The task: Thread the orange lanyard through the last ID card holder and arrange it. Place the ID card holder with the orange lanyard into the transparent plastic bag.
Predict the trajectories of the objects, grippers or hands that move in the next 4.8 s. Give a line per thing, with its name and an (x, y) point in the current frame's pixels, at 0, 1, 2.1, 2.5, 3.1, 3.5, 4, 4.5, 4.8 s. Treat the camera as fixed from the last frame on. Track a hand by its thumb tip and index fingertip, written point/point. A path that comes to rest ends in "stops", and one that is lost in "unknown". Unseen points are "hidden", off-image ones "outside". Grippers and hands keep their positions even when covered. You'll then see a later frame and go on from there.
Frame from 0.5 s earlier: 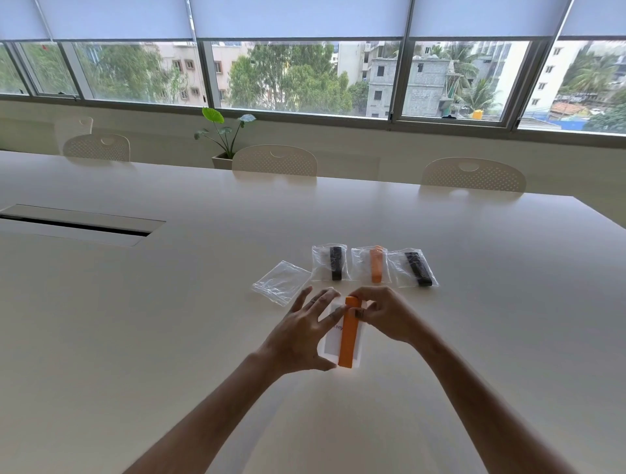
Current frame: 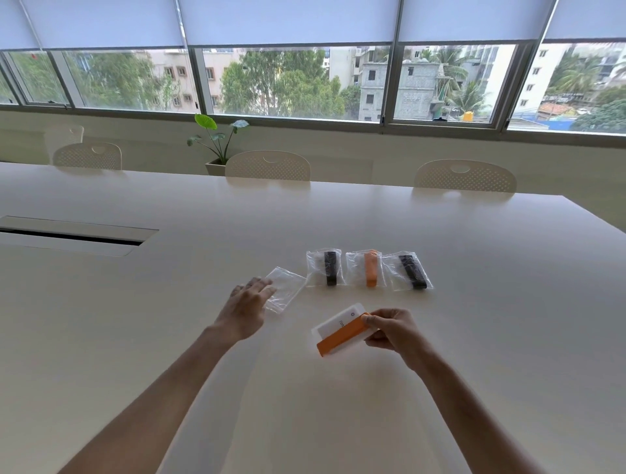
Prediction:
ID card holder with orange lanyard: (342, 330) (336, 325) (340, 318) (329, 313) (315, 333) (308, 333) (324, 334) (319, 326) (294, 296)
transparent plastic bag: (280, 289) (284, 310) (301, 310) (320, 313) (317, 334) (311, 331) (324, 331) (319, 322) (294, 295)
left hand: (259, 305)/(274, 285) (281, 321)/(278, 328) (315, 327)/(311, 335) (332, 317)/(327, 327) (326, 295)/(324, 292) (324, 297)/(324, 301) (331, 302)/(335, 306) (319, 292)/(321, 300) (283, 271)/(285, 272)
right hand: (364, 320)/(362, 324) (357, 323)/(356, 328) (359, 313)/(360, 320) (336, 319)/(336, 324) (338, 323)/(337, 324) (330, 328)/(328, 329) (337, 318)/(337, 316) (332, 305)/(332, 302) (360, 288)/(361, 282)

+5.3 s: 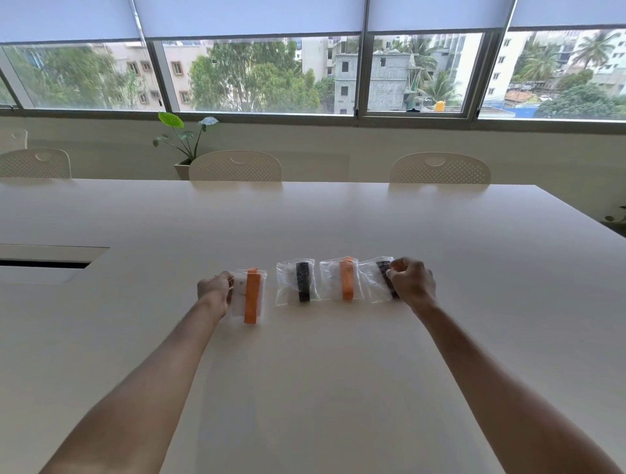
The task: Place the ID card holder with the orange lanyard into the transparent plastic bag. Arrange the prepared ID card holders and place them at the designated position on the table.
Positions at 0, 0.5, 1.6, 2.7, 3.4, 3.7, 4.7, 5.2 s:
bagged ID holder with black lanyard: (296, 281) (296, 281) (297, 271) (250, 296) (171, 344) (76, 379) outside outside
bagged ID holder with black lanyard: (382, 280) (383, 278) (377, 263) (338, 281) (240, 317) (164, 336) outside outside
left hand: (236, 282)/(233, 278) (243, 270)/(237, 260) (299, 278)/(292, 271) (252, 300)/(240, 296) (173, 352)/(163, 345) (79, 389)/(59, 387) outside outside
right hand: (391, 272)/(391, 267) (393, 276)/(399, 282) (381, 274)/(383, 267) (348, 290)/(344, 285) (253, 326)/(248, 323) (174, 345)/(169, 342) outside outside

